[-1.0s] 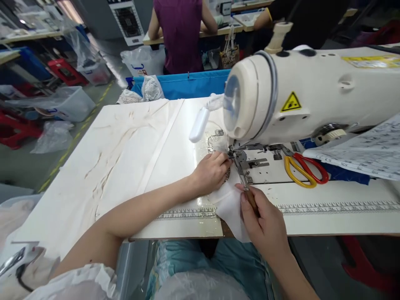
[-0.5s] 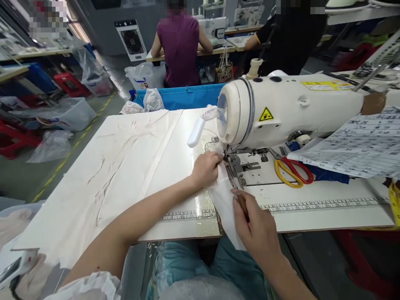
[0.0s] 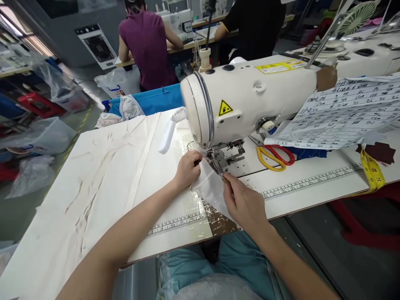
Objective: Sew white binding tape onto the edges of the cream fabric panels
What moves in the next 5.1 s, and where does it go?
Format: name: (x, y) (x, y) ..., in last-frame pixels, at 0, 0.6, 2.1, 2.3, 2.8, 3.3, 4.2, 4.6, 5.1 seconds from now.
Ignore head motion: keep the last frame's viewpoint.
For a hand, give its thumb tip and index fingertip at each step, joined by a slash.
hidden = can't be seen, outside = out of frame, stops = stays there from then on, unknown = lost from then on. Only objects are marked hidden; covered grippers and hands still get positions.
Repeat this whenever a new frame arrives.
wooden-handled awl: (222, 176) (220, 174) (245, 219) (241, 216) (239, 209) (232, 199) (220, 189) (222, 190) (241, 202)
sheer cream fabric panel: (211, 187) (212, 187) (223, 208) (223, 209) (226, 207) (225, 200) (218, 184) (209, 183) (209, 175)
left hand: (205, 161)/(206, 165) (205, 161)/(206, 164) (208, 175)/(214, 169) (209, 179)/(216, 169) (210, 180)/(216, 166) (212, 183)/(215, 167) (211, 181)/(215, 167) (202, 171)/(210, 164) (214, 185)/(216, 170)
right hand: (227, 184)/(223, 175) (225, 182)/(221, 174) (247, 224)/(240, 219) (245, 223)/(237, 216) (246, 215)/(238, 205) (241, 205)/(232, 198) (228, 194)/(221, 190) (226, 196)/(219, 191) (242, 206)/(236, 200)

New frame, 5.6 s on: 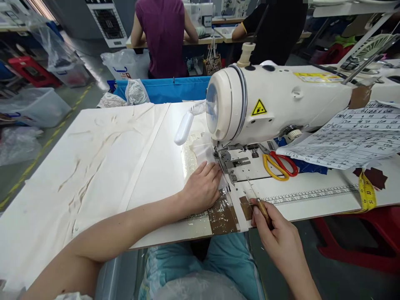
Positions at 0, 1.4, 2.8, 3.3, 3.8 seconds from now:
wooden-handled awl: (262, 208) (225, 193) (213, 195) (214, 195) (203, 196)
sheer cream fabric panel: (206, 157) (200, 151) (195, 149) stops
sheer cream fabric panel: hidden hidden hidden (74, 217) (92, 199)
left hand: (220, 188)/(222, 171) (216, 178)/(216, 170) (205, 186)/(206, 182) (52, 224)/(57, 218) (71, 214)/(84, 210)
right hand: (255, 208)/(250, 205) (222, 191)/(218, 182) (217, 202)/(214, 190) (215, 200)/(209, 179) (199, 201)/(196, 190)

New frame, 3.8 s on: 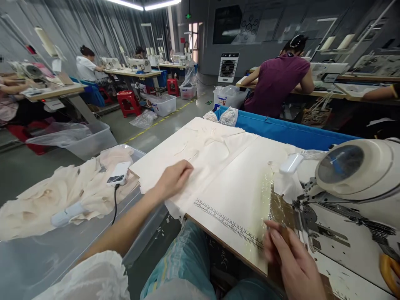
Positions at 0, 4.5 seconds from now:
sheer cream fabric panel: (199, 171) (314, 298)
left hand: (189, 171)/(191, 174) (299, 235)/(298, 221)

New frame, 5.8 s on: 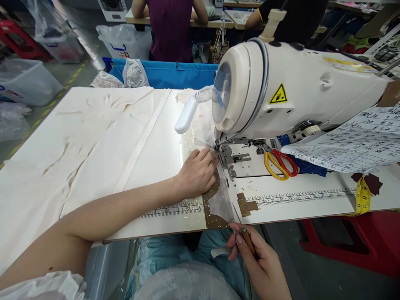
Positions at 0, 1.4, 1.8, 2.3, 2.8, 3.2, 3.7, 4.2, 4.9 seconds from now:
wooden-handled awl: (246, 236) (254, 245) (240, 187) (225, 169) (225, 168) (229, 165) (229, 165) (253, 235) (268, 236)
sheer cream fabric panel: (222, 200) (228, 228) (226, 190) (219, 184) (219, 182) (220, 178) (220, 180) (238, 216) (245, 225)
left hand: (214, 172)/(216, 158) (215, 155)/(215, 158) (214, 155)/(213, 157) (216, 155)/(215, 156) (216, 154)/(214, 155) (215, 153)/(211, 154) (218, 155)/(216, 158) (216, 163)/(218, 163) (208, 168)/(220, 163)
right hand: (237, 233)/(228, 226) (243, 243)/(230, 224) (240, 190)/(235, 178) (230, 178)/(224, 169) (230, 177)/(224, 169) (231, 177)/(225, 168) (231, 177)/(226, 169) (251, 239)/(242, 228) (259, 236)/(252, 225)

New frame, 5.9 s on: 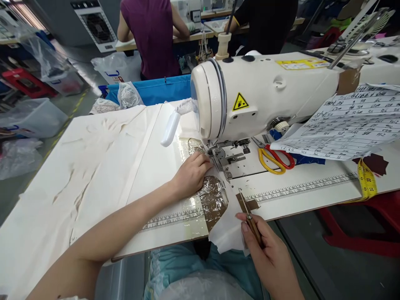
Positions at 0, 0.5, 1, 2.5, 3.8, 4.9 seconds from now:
wooden-handled awl: (251, 223) (244, 209) (237, 198) (223, 176) (220, 174) (220, 173)
sheer cream fabric panel: (230, 223) (225, 216) (221, 208) (209, 184) stops
left hand: (204, 167)/(215, 166) (204, 169)/(214, 165) (205, 171)/(214, 167) (203, 159)/(206, 163) (204, 159)/(208, 160) (207, 158)/(212, 164)
right hand: (242, 225)/(235, 216) (238, 210)/(231, 202) (233, 199)/(226, 192) (228, 184)/(225, 175) (225, 182)/(221, 173) (225, 180)/(221, 173)

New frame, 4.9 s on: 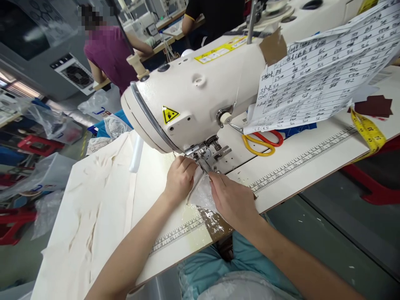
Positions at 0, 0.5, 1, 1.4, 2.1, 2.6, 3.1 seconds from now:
wooden-handled awl: (208, 175) (237, 219) (233, 212) (228, 204) (220, 196) (215, 192) (218, 198)
sheer cream fabric panel: (201, 191) (217, 212) (220, 211) (217, 208) (215, 200) (209, 196) (206, 188)
left hand: (191, 165)/(199, 169) (198, 179)/(205, 172) (196, 182)/(204, 169) (199, 181)/(202, 166) (204, 188)/(206, 170) (201, 184)/(203, 169) (193, 178)/(198, 165)
right hand: (214, 181)/(210, 174) (241, 222)/(232, 216) (240, 214)/(231, 205) (234, 206)/(226, 200) (228, 198)/(221, 196) (221, 193)/(216, 190) (219, 201)/(213, 195)

